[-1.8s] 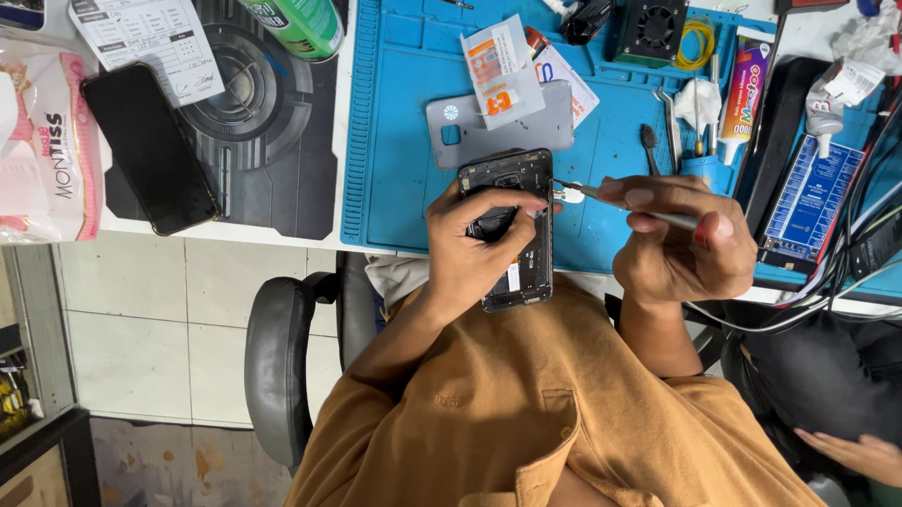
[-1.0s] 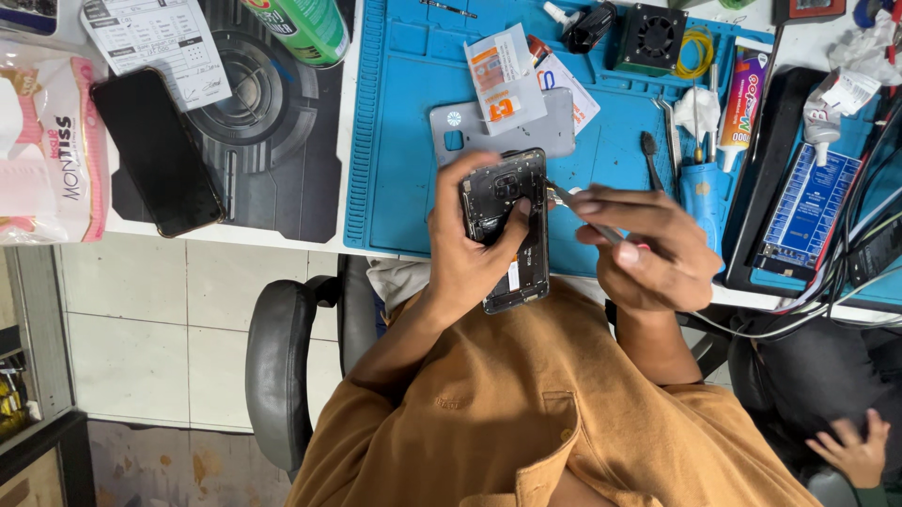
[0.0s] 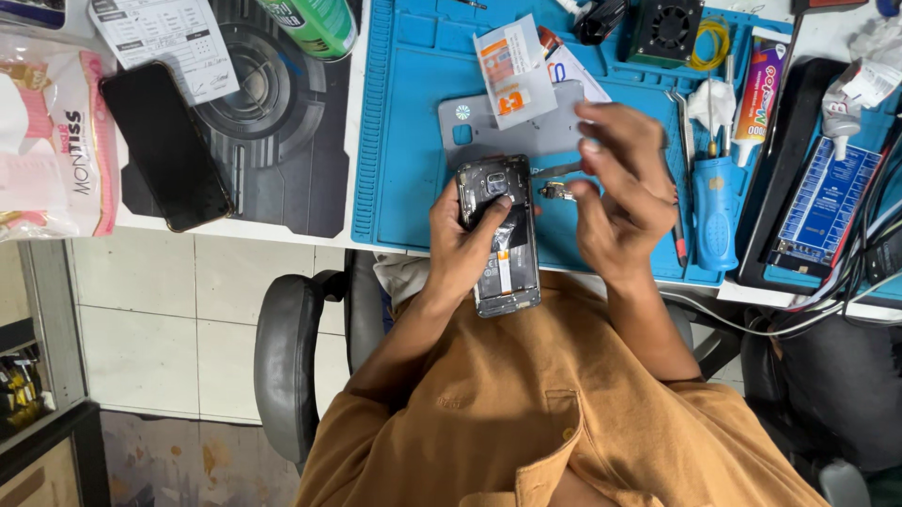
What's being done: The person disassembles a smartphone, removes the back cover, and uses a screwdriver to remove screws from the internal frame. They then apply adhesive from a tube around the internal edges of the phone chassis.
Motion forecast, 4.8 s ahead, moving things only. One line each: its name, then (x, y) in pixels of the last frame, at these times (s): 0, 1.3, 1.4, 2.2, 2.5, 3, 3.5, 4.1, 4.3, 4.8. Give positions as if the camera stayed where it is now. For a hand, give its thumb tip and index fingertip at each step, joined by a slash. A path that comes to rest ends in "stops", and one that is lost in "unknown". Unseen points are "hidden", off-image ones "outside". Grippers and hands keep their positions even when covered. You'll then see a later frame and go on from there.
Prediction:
opened black smartphone with exposed internals: (499, 235) (480, 205) (481, 205) (499, 211) (498, 214) (500, 218) stops
silver precision screwdriver with red cap: (581, 166) (598, 121) (612, 129) (625, 168) (610, 183) (589, 201) (580, 202) (588, 198) stops
left hand: (509, 197)/(507, 170) (485, 170)/(483, 165) (497, 172)/(499, 162) (530, 184)/(530, 177) (529, 194)/(531, 182) (534, 202)/(530, 190) (535, 205)/(533, 194) (538, 209)/(535, 194) stops
right hand: (557, 179)/(575, 154) (625, 109)/(661, 71) (637, 115)/(682, 75) (664, 149)/(716, 108) (639, 175)/(698, 148) (602, 204)/(647, 189) (596, 196)/(635, 187) (609, 201)/(664, 171) (611, 199)/(671, 170) (615, 205)/(675, 181)

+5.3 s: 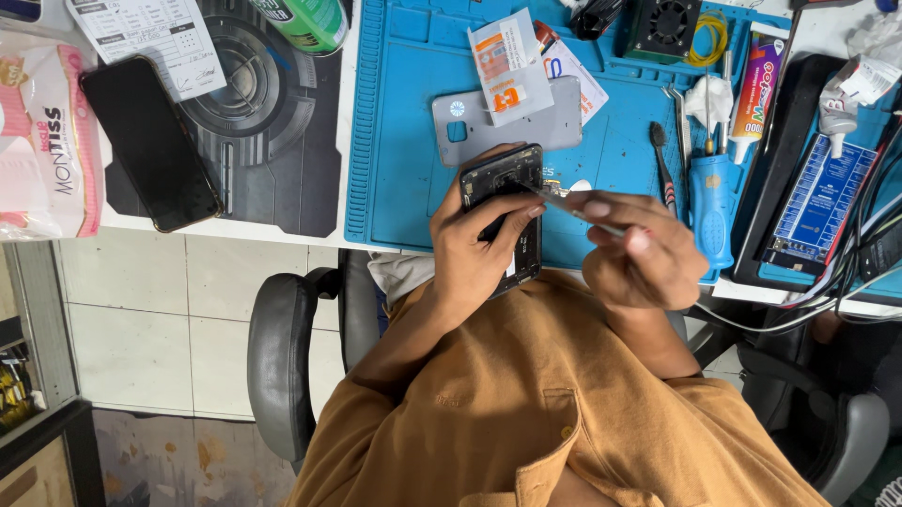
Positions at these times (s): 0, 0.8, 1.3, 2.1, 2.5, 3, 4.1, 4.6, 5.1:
opened black smartphone with exposed internals: (503, 220) (505, 223) (514, 231) (518, 233) (519, 235) (518, 233) (522, 237) stops
silver precision screwdriver with red cap: (585, 215) (578, 217) (593, 234) (662, 205) (663, 194) (666, 204) (624, 230) (638, 202) (635, 210)
right hand: (605, 217)/(637, 217) (584, 214)/(620, 225) (584, 249)/(627, 258) (711, 207)/(825, 167) (712, 193)/(804, 163) (710, 213)/(806, 182) (658, 221)/(715, 240) (665, 206)/(738, 195) (667, 214)/(739, 204)

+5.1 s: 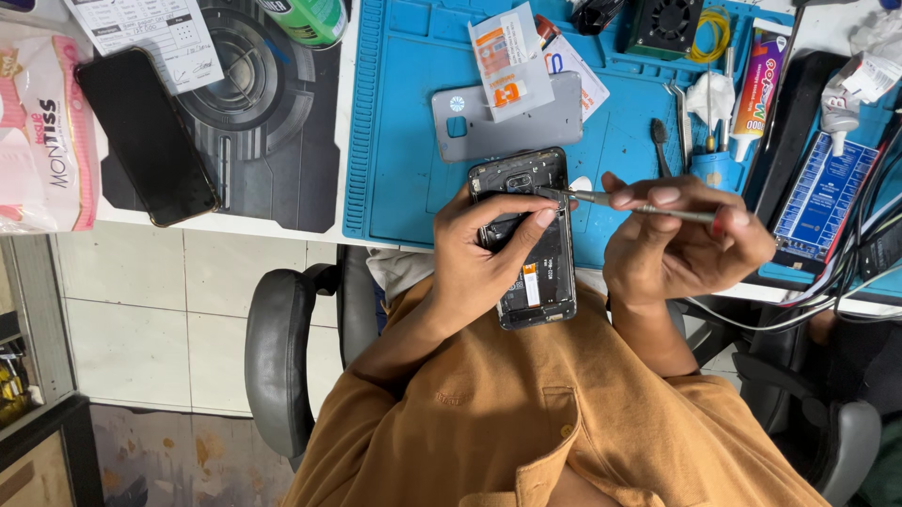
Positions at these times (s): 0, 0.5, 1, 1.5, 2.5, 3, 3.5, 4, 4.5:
silver precision screwdriver with red cap: (637, 207) (604, 237) (601, 219) (608, 216) (641, 222) (654, 215) (642, 217) (627, 216) (614, 195)
left hand: (549, 210)/(550, 199) (549, 212)/(548, 197) (542, 207)/(543, 196) (535, 199)/(539, 198) (543, 204)/(544, 199) (538, 200)/(549, 177) (537, 203)/(549, 178) (530, 198)/(546, 167) (525, 195)/(487, 121)
right hand: (669, 211)/(743, 202) (592, 266)/(643, 263) (598, 267)/(628, 241) (610, 249)/(630, 222) (657, 239)/(727, 214) (666, 217)/(756, 207) (652, 211)/(722, 210) (624, 248)/(661, 215) (596, 225)/(652, 170)

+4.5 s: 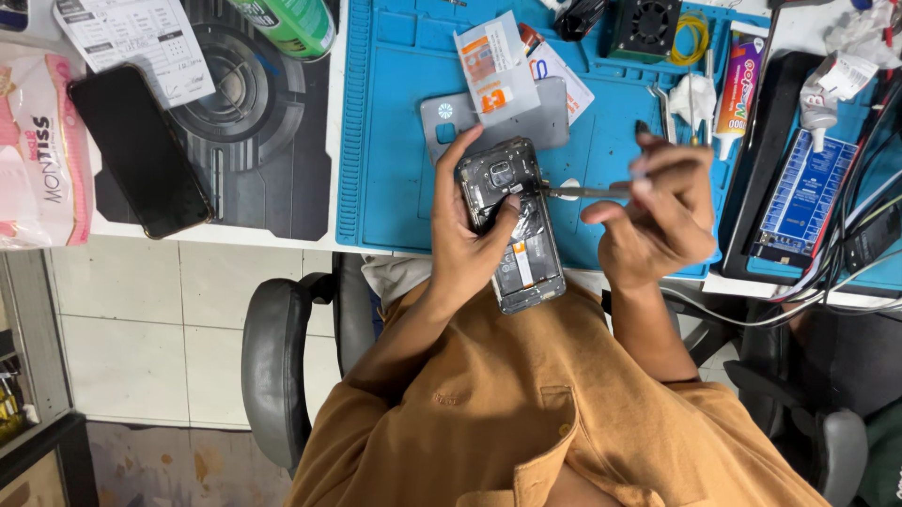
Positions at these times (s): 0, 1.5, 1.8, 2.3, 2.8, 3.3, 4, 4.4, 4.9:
opened black smartphone with exposed internals: (510, 225) (488, 215) (507, 217) (515, 218) (517, 220) (518, 220) (524, 224) stops
silver precision screwdriver with red cap: (599, 193) (605, 170) (606, 187) (618, 188) (612, 169) (616, 193) (608, 215) (616, 225) (616, 230)
left hand: (516, 198)/(477, 126) (489, 200)/(460, 125) (510, 196)/(490, 140) (519, 205)/(502, 152) (523, 208)/(507, 153) (523, 206)/(506, 151) (513, 195)/(504, 172) (517, 201)/(509, 180) (522, 203)/(513, 181)
right hand: (583, 223)/(635, 169) (610, 150)/(714, 105) (613, 179)/(720, 147) (636, 183)/(739, 142) (630, 157)/(721, 115) (636, 187)/(749, 164) (619, 228)/(734, 221) (630, 242)/(747, 240) (623, 248)/(744, 255)

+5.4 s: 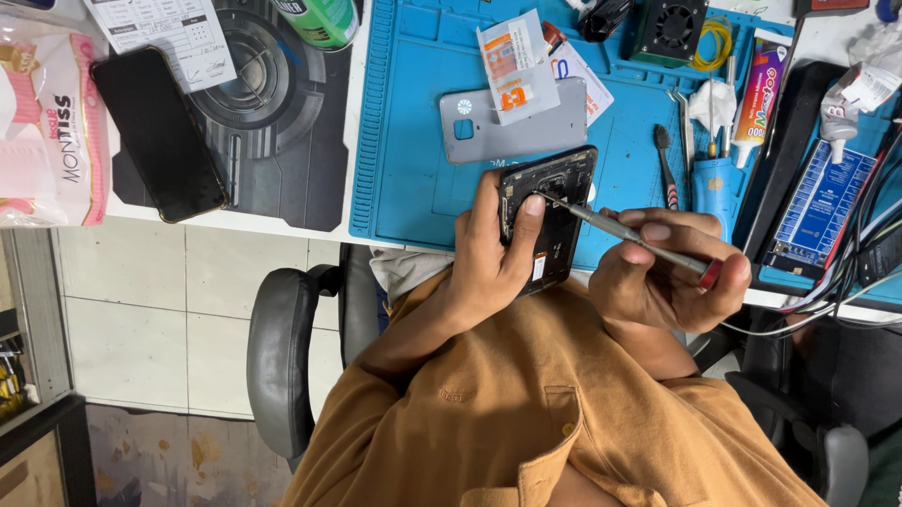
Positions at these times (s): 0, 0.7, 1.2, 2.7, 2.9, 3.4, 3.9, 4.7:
silver precision screwdriver with red cap: (631, 235) (636, 236) (636, 237) (640, 238) (641, 239) (625, 247) (628, 250) (653, 201)
left hand: (537, 199)/(528, 177) (538, 201)/(529, 174) (538, 203)/(528, 175) (543, 205)/(534, 178) (541, 206)/(533, 176) (540, 198)/(528, 170) (539, 202)/(535, 165) (544, 211)/(513, 165)
right hand: (635, 253)/(753, 269) (646, 250)/(770, 264) (645, 256)/(772, 268) (651, 254)/(776, 264) (650, 255)/(774, 269) (626, 238)/(718, 281) (631, 235)/(732, 293) (684, 190)/(807, 153)

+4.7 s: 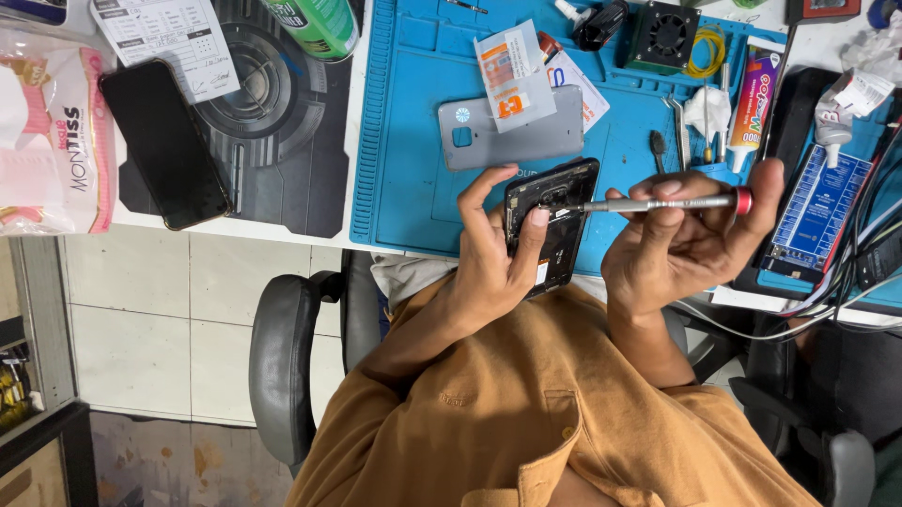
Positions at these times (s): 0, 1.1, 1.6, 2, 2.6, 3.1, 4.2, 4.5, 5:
opened black smartphone with exposed internals: (548, 228) (548, 223) (532, 214) (531, 222) (510, 225) (480, 250) (480, 219) (491, 218) (496, 215)
silver precision screwdriver with red cap: (648, 204) (647, 219) (603, 252) (602, 240) (572, 239) (605, 147) (611, 170) (614, 170) (630, 194)
left hand: (541, 216)/(510, 170) (542, 213)/(534, 177) (529, 202)/(519, 167) (529, 201)/(518, 166) (507, 201)/(497, 170) (457, 198)/(472, 178) (507, 224)/(519, 158) (525, 209)/(532, 159) (526, 207)/(531, 160)
right hand: (678, 193)/(797, 156) (670, 216)/(786, 194) (607, 274)/(693, 294) (607, 277)/(672, 272) (565, 278)/(611, 252) (624, 136)/(677, 90) (629, 162)/(681, 107) (631, 162)/(678, 105) (652, 188)/(738, 140)

